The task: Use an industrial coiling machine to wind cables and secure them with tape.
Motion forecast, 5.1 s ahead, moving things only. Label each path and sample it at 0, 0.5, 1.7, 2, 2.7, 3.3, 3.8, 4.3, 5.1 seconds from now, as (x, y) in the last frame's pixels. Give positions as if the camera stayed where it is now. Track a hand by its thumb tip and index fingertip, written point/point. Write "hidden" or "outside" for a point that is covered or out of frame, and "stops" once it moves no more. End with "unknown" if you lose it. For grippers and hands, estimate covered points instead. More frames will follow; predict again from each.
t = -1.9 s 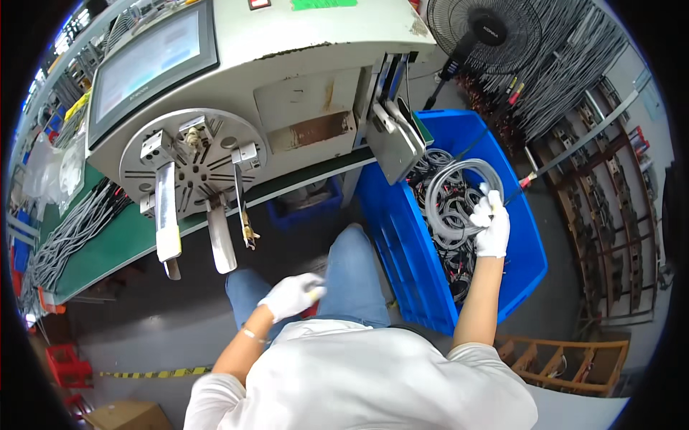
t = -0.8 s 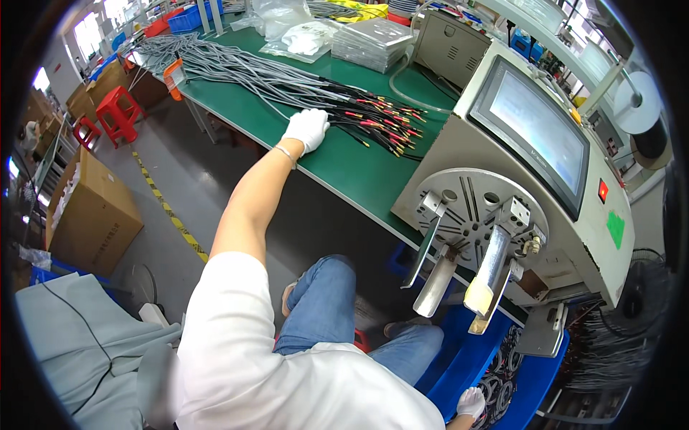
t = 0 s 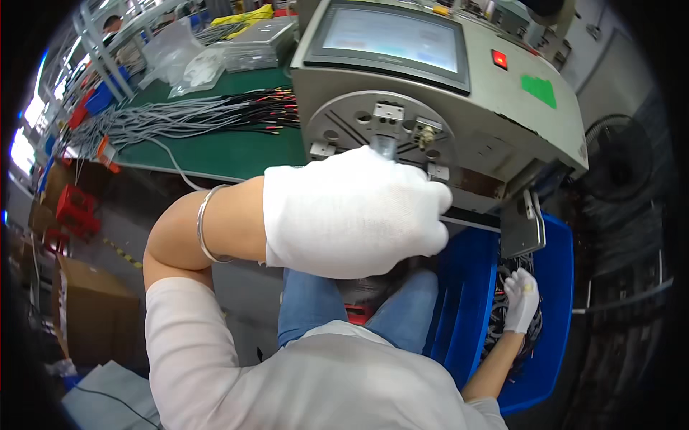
grey braided cable: (185, 178) (202, 188) (285, 175) (316, 166) (370, 170) (376, 179) (376, 187) (375, 187) (380, 299)
left hand: (387, 240)/(413, 230) (408, 152)/(426, 142) (262, 186)/(263, 182) (262, 193)/(261, 191) (262, 210)/(262, 207) (262, 213)/(261, 210) (318, 194)/(315, 190) (323, 230)/(319, 200) (358, 295)/(347, 297)
right hand: (529, 275)/(521, 270) (509, 232)/(509, 218) (483, 191)/(480, 185) (501, 206)/(497, 200) (506, 208)/(498, 204) (506, 207)/(498, 205) (484, 200)/(477, 195) (418, 187)/(453, 143) (394, 303)/(407, 275)

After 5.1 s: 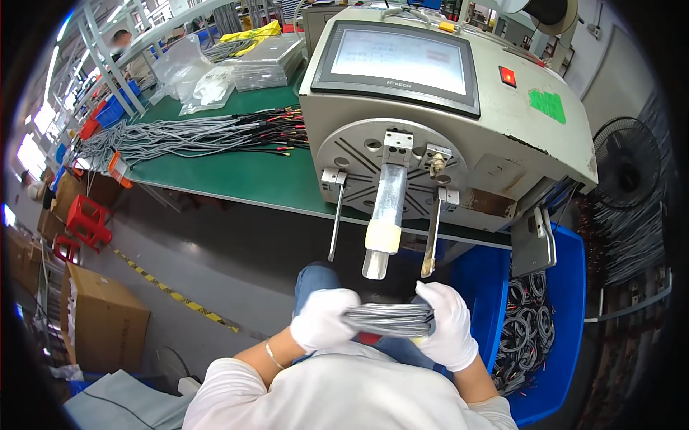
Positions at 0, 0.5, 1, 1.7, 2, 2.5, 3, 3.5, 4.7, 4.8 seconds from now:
grey braided cable: (390, 318) (412, 327) (418, 317) (424, 314) (459, 342) (530, 349) (556, 257) (556, 204) (479, 312) (476, 313)
left hand: (368, 315)/(357, 317) (413, 338)/(400, 339) (419, 306)/(414, 307) (419, 305)/(410, 303) (457, 320)/(451, 322) (535, 281)/(537, 295) (549, 234)/(548, 221) (540, 199)/(534, 195) (484, 306)/(488, 277) (483, 308)/(487, 281)
right hand: (403, 322)/(416, 295) (418, 323)/(423, 316) (423, 301)/(423, 304) (428, 303)/(429, 311) (463, 312)/(468, 295) (560, 283)/(553, 286) (560, 222)/(561, 223) (548, 204)/(550, 198) (494, 300)/(494, 287) (493, 301)/(491, 286)

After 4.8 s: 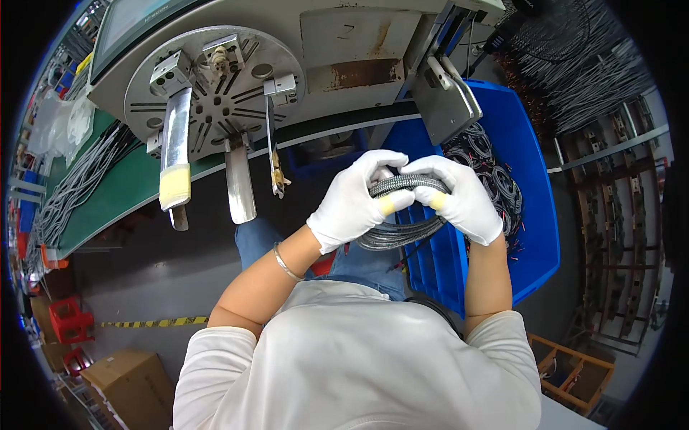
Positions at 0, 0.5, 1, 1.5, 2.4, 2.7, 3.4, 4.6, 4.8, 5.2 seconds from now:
grey braided cable: (402, 209) (409, 199) (396, 207) (399, 211) (401, 233) (396, 238) (395, 239) (401, 231) (392, 233) (405, 215)
left hand: (407, 200)/(400, 165) (401, 207)/(389, 199) (385, 218)/(373, 212) (390, 222)/(384, 213) (382, 261)/(381, 254) (396, 240)/(395, 234) (391, 250)/(375, 234) (389, 241)/(375, 221) (393, 237)/(378, 225) (413, 223)/(401, 212)
right hand: (415, 189)/(408, 170) (429, 170)/(415, 164) (412, 206)/(420, 199) (422, 195)/(429, 190) (411, 243)/(424, 232) (398, 243)/(415, 230) (389, 245)/(414, 239) (393, 238)/(412, 231) (399, 234)/(413, 231) (409, 203)/(407, 191)

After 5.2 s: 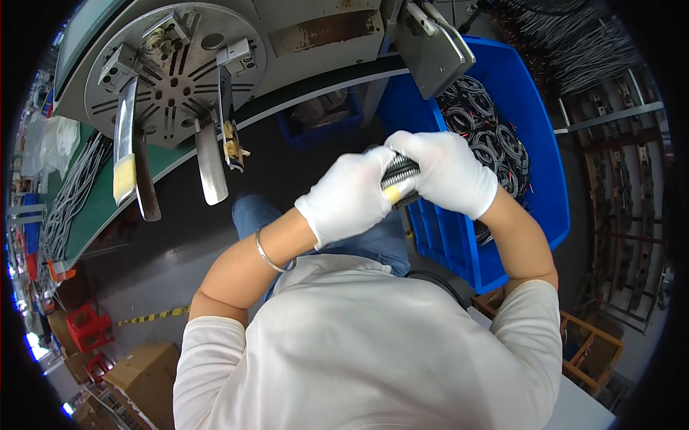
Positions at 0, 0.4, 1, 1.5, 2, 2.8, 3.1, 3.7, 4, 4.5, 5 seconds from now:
grey braided cable: (398, 177) (434, 164) (541, 42) outside outside (455, 164) (415, 204) (398, 207) (391, 217) (408, 263) (536, 183)
left hand: (407, 186)/(393, 173) (442, 184)/(428, 156) (485, 87)/(475, 73) outside/(411, 4) (408, 1)/outside (414, 152)/(408, 142) (411, 204)/(403, 196) (396, 221)/(380, 212) (389, 224)/(386, 205) (385, 255)/(390, 240) (270, 203)/(265, 191)
right hand: (402, 163)/(398, 150) (433, 147)/(423, 123) (536, 29)/(531, 31) outside (440, 6)/(442, 14) (518, 171)/(490, 168) (433, 210)/(435, 215) (414, 226)/(422, 192) (390, 230)/(388, 222) (395, 244)/(390, 206) (545, 176)/(543, 172)

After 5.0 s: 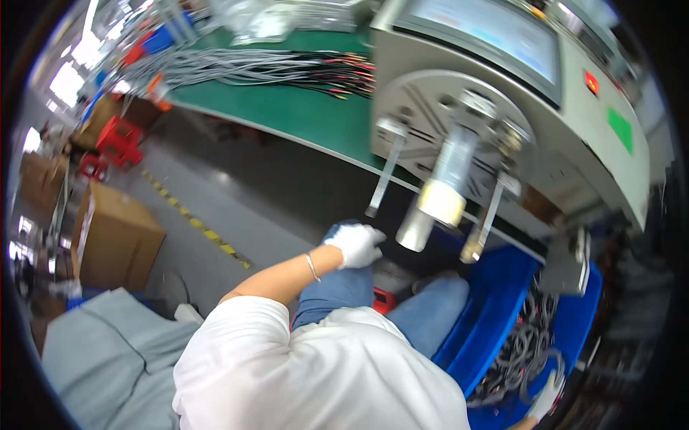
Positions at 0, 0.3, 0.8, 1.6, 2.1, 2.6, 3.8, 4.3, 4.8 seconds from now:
grey braided cable: hidden hidden (243, 84) (194, 84) (204, 109) (278, 131) (362, 134) (429, 152) (430, 168)
left hand: (378, 253)/(379, 240) (272, 122)/(266, 113) (290, 88)/(286, 82) (474, 91)/(489, 85) (460, 166)/(474, 170) (460, 123)/(470, 115) (298, 149)/(302, 144) (300, 152)/(303, 145) (297, 164)/(302, 157)
right hand: (551, 375)/(552, 372) (527, 365)/(528, 373) (516, 366)/(512, 370) (569, 295)/(568, 285) (584, 261)/(584, 245) (485, 160)/(498, 162) (552, 199)/(549, 192) (560, 221)/(557, 215) (562, 227)/(557, 221)

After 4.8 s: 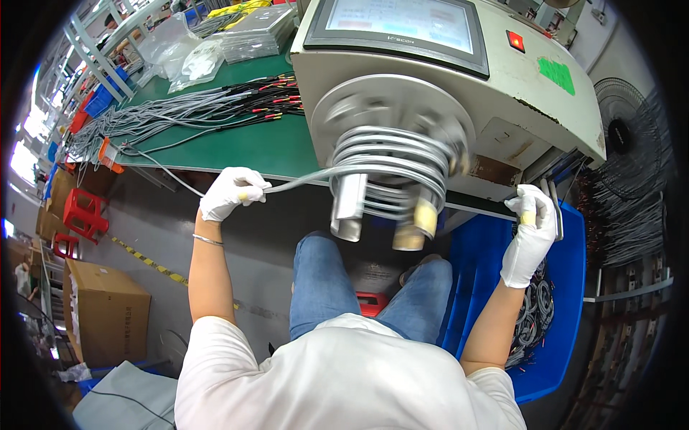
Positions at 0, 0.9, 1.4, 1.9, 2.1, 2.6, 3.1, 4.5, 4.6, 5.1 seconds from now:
grey braided cable: (388, 170) (385, 175) (386, 172) (371, 293) (365, 291) (365, 287) (420, 317) (414, 312) (420, 315) (424, 322)
left hand: (261, 194)/(264, 186) (317, 203)/(320, 149) (370, 195)/(333, 131) (352, 267)/(347, 247) (327, 236)/(321, 211) (338, 262)/(343, 246) (410, 324)/(406, 317) (415, 303)/(408, 296) (423, 306)/(416, 301) (426, 318)/(421, 314)
right hand: (529, 194)/(523, 189) (500, 198)/(495, 190) (399, 204)/(448, 123) (399, 311)/(413, 277) (428, 268)/(489, 217) (394, 311)/(402, 256) (431, 315)/(431, 305) (445, 319)/(442, 312) (438, 315)/(441, 309) (434, 327)/(435, 330)

